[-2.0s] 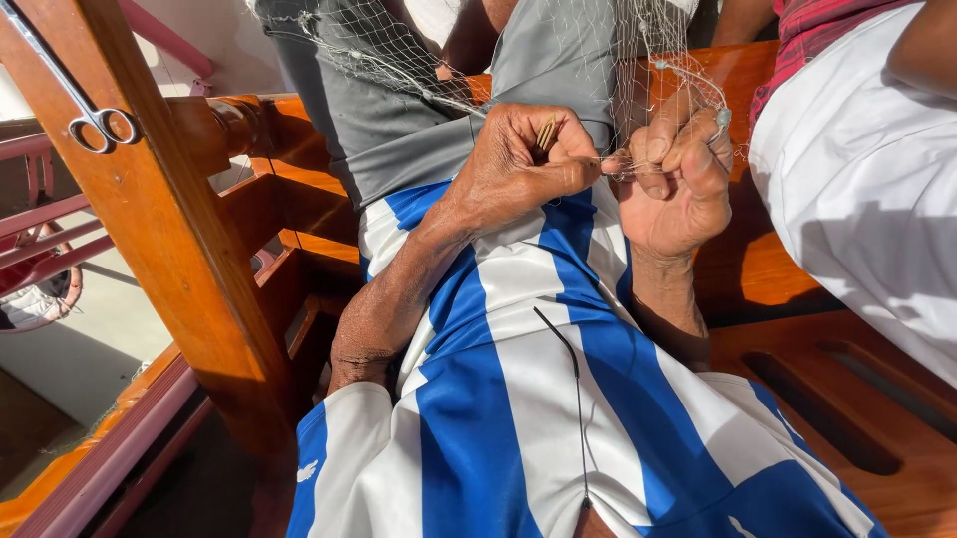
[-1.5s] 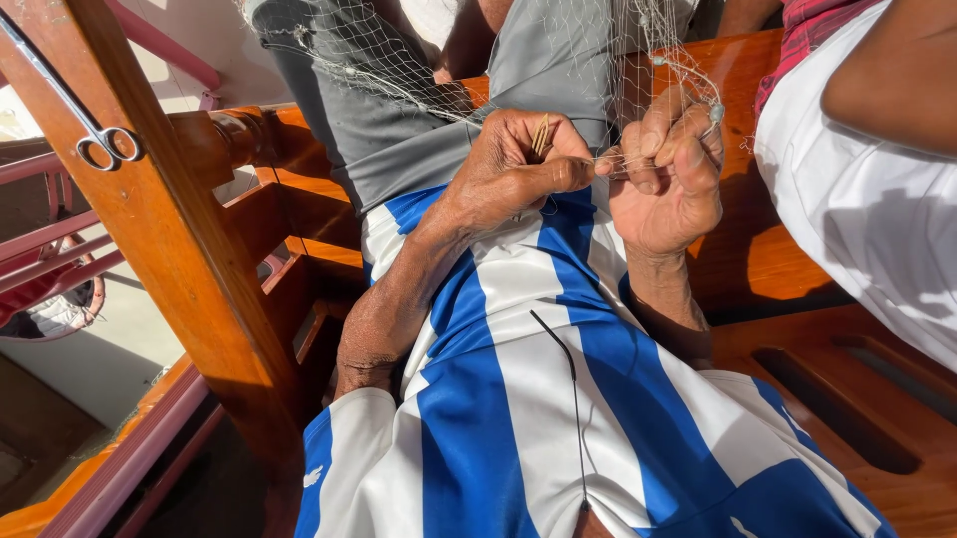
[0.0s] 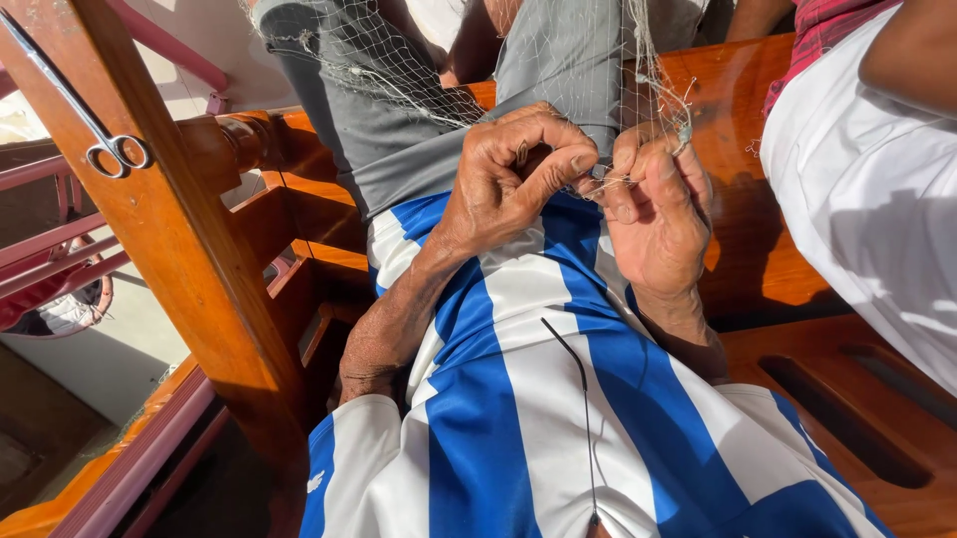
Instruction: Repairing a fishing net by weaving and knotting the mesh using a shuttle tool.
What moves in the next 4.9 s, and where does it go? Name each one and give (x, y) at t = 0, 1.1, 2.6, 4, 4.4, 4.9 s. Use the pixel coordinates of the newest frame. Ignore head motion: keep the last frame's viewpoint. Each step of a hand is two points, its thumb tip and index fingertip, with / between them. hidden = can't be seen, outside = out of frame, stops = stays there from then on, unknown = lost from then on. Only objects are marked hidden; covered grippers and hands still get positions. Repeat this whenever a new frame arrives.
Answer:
white mesh fishing net: (613, 87) (603, 91) (595, 111) (603, 112) stops
wooden netting shuttle: (526, 161) (512, 147) (512, 155) (511, 155) (503, 167) (530, 188)
left hand: (587, 154)/(593, 164) (565, 171)/(570, 182) (540, 189)/(536, 185) (542, 194)/(542, 192) (526, 194)/(561, 126) (545, 187)/(572, 141)
right hand: (658, 161)/(640, 182) (652, 160)/(637, 175) (641, 148)/(618, 160) (590, 184)/(638, 188) (602, 195)/(651, 201) (594, 194)/(644, 199)

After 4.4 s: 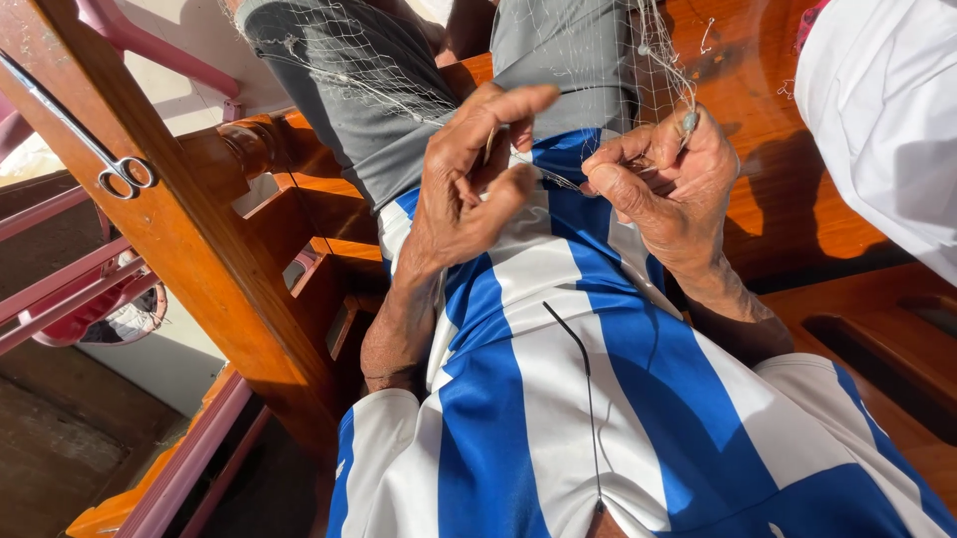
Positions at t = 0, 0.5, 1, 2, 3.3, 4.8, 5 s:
white mesh fishing net: (606, 82) (599, 83) (597, 87) (592, 85) (573, 68) (591, 81) (593, 83)
wooden netting shuttle: (490, 149) (519, 169) (518, 175) (549, 168) (489, 257) (431, 207) (445, 227)
left hand: (519, 174)/(547, 98) (537, 165)/(557, 115) (548, 163)/(561, 171) (538, 162)/(591, 160) (455, 335)/(482, 321) (480, 197)/(483, 197) (507, 217)/(506, 216)
right hand: (602, 167)/(655, 168) (594, 166)/(648, 166) (595, 172)/(649, 171) (599, 183)/(646, 179) (580, 168)/(623, 161) (631, 160)/(643, 177) (636, 156)/(642, 175)

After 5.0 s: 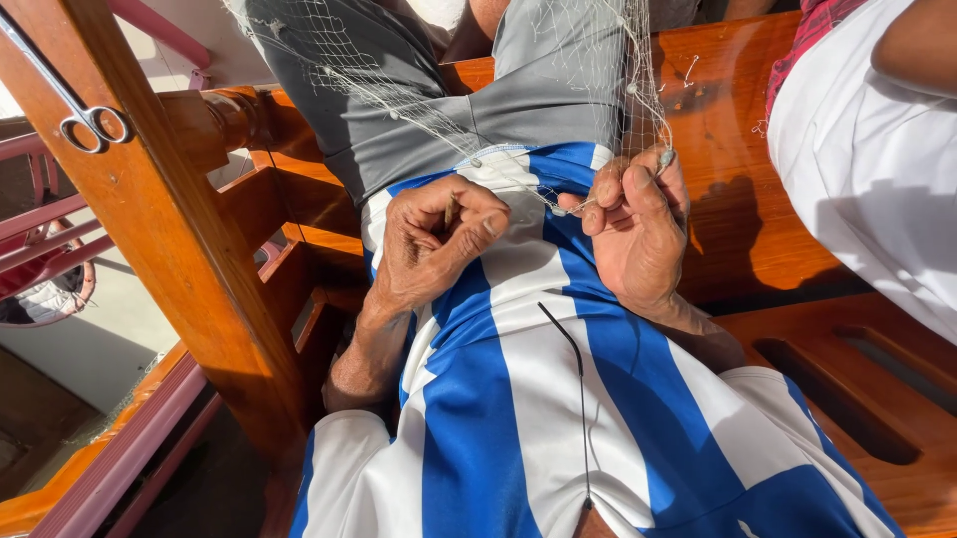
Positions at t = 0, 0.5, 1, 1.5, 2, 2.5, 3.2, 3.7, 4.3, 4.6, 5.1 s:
white mesh fishing net: (598, 97) (581, 90) (587, 91) (588, 98) (575, 105) (576, 108) (576, 96) (566, 104) (565, 102) (568, 104) (576, 107)
wooden netting shuttle: (446, 221) (500, 175) (494, 173) (464, 161) (423, 157) (440, 167) (496, 152) (489, 155) (489, 155) (490, 167) (447, 217)
left hand: (509, 217)/(507, 216) (572, 194)/(572, 177) (559, 201)/(553, 192) (533, 166)/(525, 159) (479, 144)/(476, 150) (494, 159)/(496, 163) (555, 169)/(542, 184) (544, 172)/(533, 189) (545, 171)/(533, 185) (544, 184)/(537, 196) (520, 227)/(508, 238)
right hand: (632, 170)/(636, 189) (587, 188)/(616, 199) (619, 171)/(641, 188) (622, 169)/(634, 187) (601, 184)/(607, 193) (601, 191)/(608, 200) (619, 172)/(629, 186) (580, 189)/(616, 196) (580, 186)/(615, 189) (572, 192)/(614, 191) (569, 206)/(623, 206)

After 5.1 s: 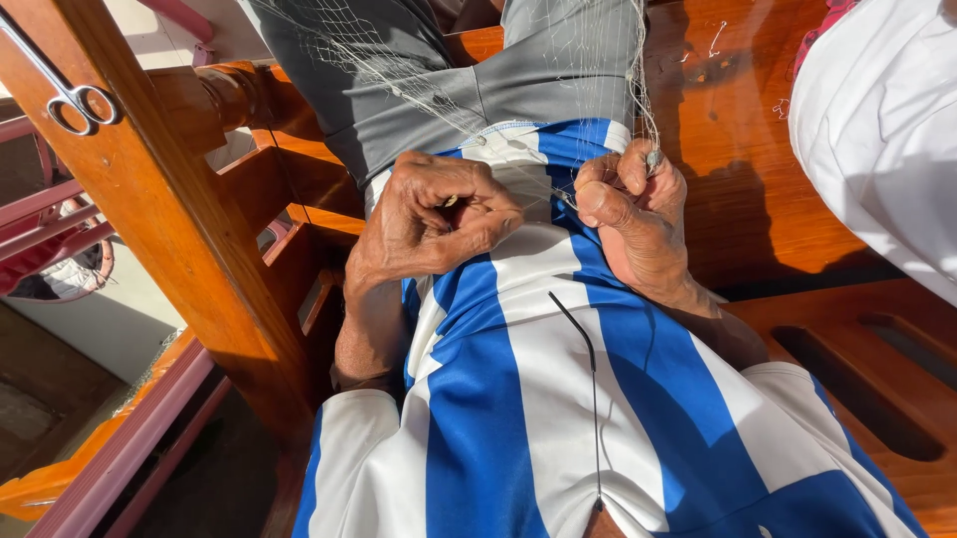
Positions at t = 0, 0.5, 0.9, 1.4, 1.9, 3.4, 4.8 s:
white mesh fishing net: (591, 82) (586, 81) (592, 86) (589, 88) (575, 86) (556, 69) (548, 69)
wooden netting shuttle: (449, 203) (434, 257) (498, 169) (496, 168) (490, 165) (548, 317) (501, 202)
left hand: (526, 214)/(513, 227) (506, 260)/(505, 268) (581, 178)/(573, 180) (569, 196)/(557, 199) (560, 196)/(549, 196) (591, 329)/(564, 315) (524, 201)/(547, 151)
right hand: (580, 190)/(638, 190) (574, 193)/(626, 191) (578, 192)/(633, 193) (593, 199)/(640, 197) (586, 199)/(625, 192) (554, 209)/(596, 195) (571, 196)/(571, 209)

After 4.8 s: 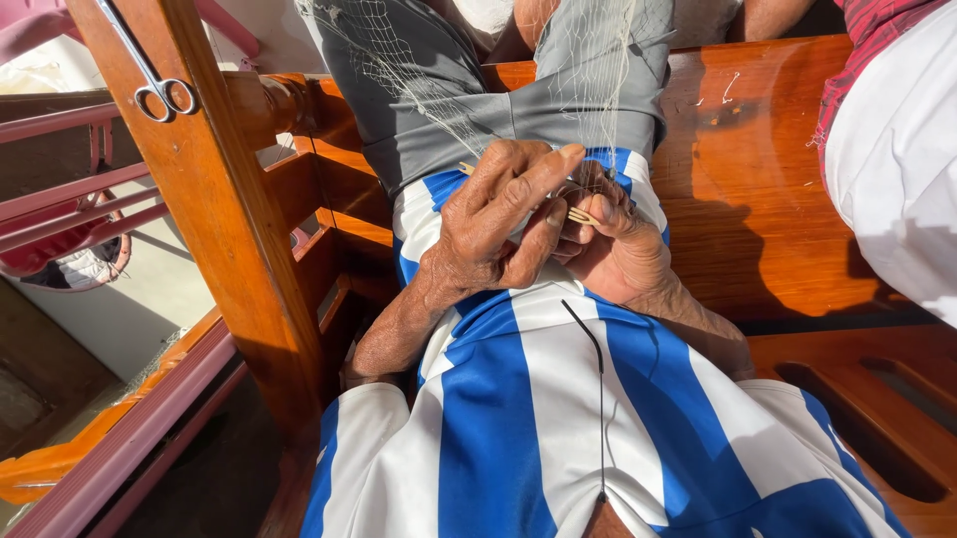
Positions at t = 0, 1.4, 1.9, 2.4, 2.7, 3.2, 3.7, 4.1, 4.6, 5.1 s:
white mesh fishing net: (580, 90) (590, 91) (592, 95) (612, 91) (613, 94) (623, 95) (619, 88) (617, 90) (623, 96) (614, 78)
wooden netting shuttle: (535, 196) (505, 270) (511, 278) (483, 244) (481, 232) (536, 168) (556, 168) (556, 166) (526, 163) (734, 240)
left hand: (556, 197)/(583, 151) (541, 256)/(554, 244) (550, 259)/(559, 259) (545, 228)/(542, 237) (539, 214)/(538, 221) (608, 184)/(605, 185) (622, 183)/(621, 176) (609, 181)/(607, 176) (578, 161)/(592, 128) (773, 255)/(750, 281)
right hand: (593, 206)/(592, 218) (622, 186)/(593, 183) (599, 171)/(587, 180) (629, 170)/(619, 182) (630, 173)/(620, 186) (633, 183)/(635, 180) (656, 173)/(652, 168) (644, 166)/(638, 180) (643, 189)/(651, 160) (625, 198)/(644, 129)

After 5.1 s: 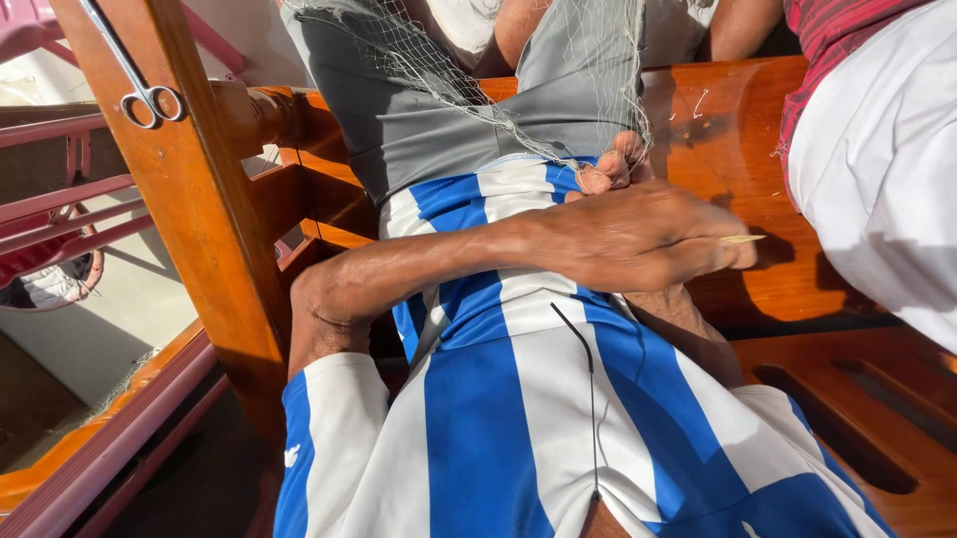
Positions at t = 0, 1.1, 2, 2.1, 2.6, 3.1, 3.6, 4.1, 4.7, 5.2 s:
white mesh fishing net: (591, 93) (596, 92) (591, 101) (594, 98) (590, 101) (585, 102) stops
wooden netting shuttle: (703, 239) (626, 192) (538, 139) (537, 137) (541, 139) (550, 136) (579, 165) (605, 226) (535, 253) (490, 271)
left hand: (737, 252)/(719, 278) (642, 226)/(686, 204) (556, 186)/(573, 176) (565, 177)/(577, 166) (568, 159)/(587, 147) (567, 170)/(592, 154) (590, 221)/(617, 188) (600, 287)/(625, 281) (554, 216)/(560, 188) (553, 265)/(561, 261)
right hand: (603, 206)/(619, 140) (621, 181)/(631, 176) (630, 181)/(625, 165) (637, 176)/(629, 163) (626, 185)/(614, 166) (614, 187)/(606, 177) (610, 189)/(603, 184) (605, 189)/(600, 178) (615, 188)/(600, 172) (611, 184)/(603, 171)

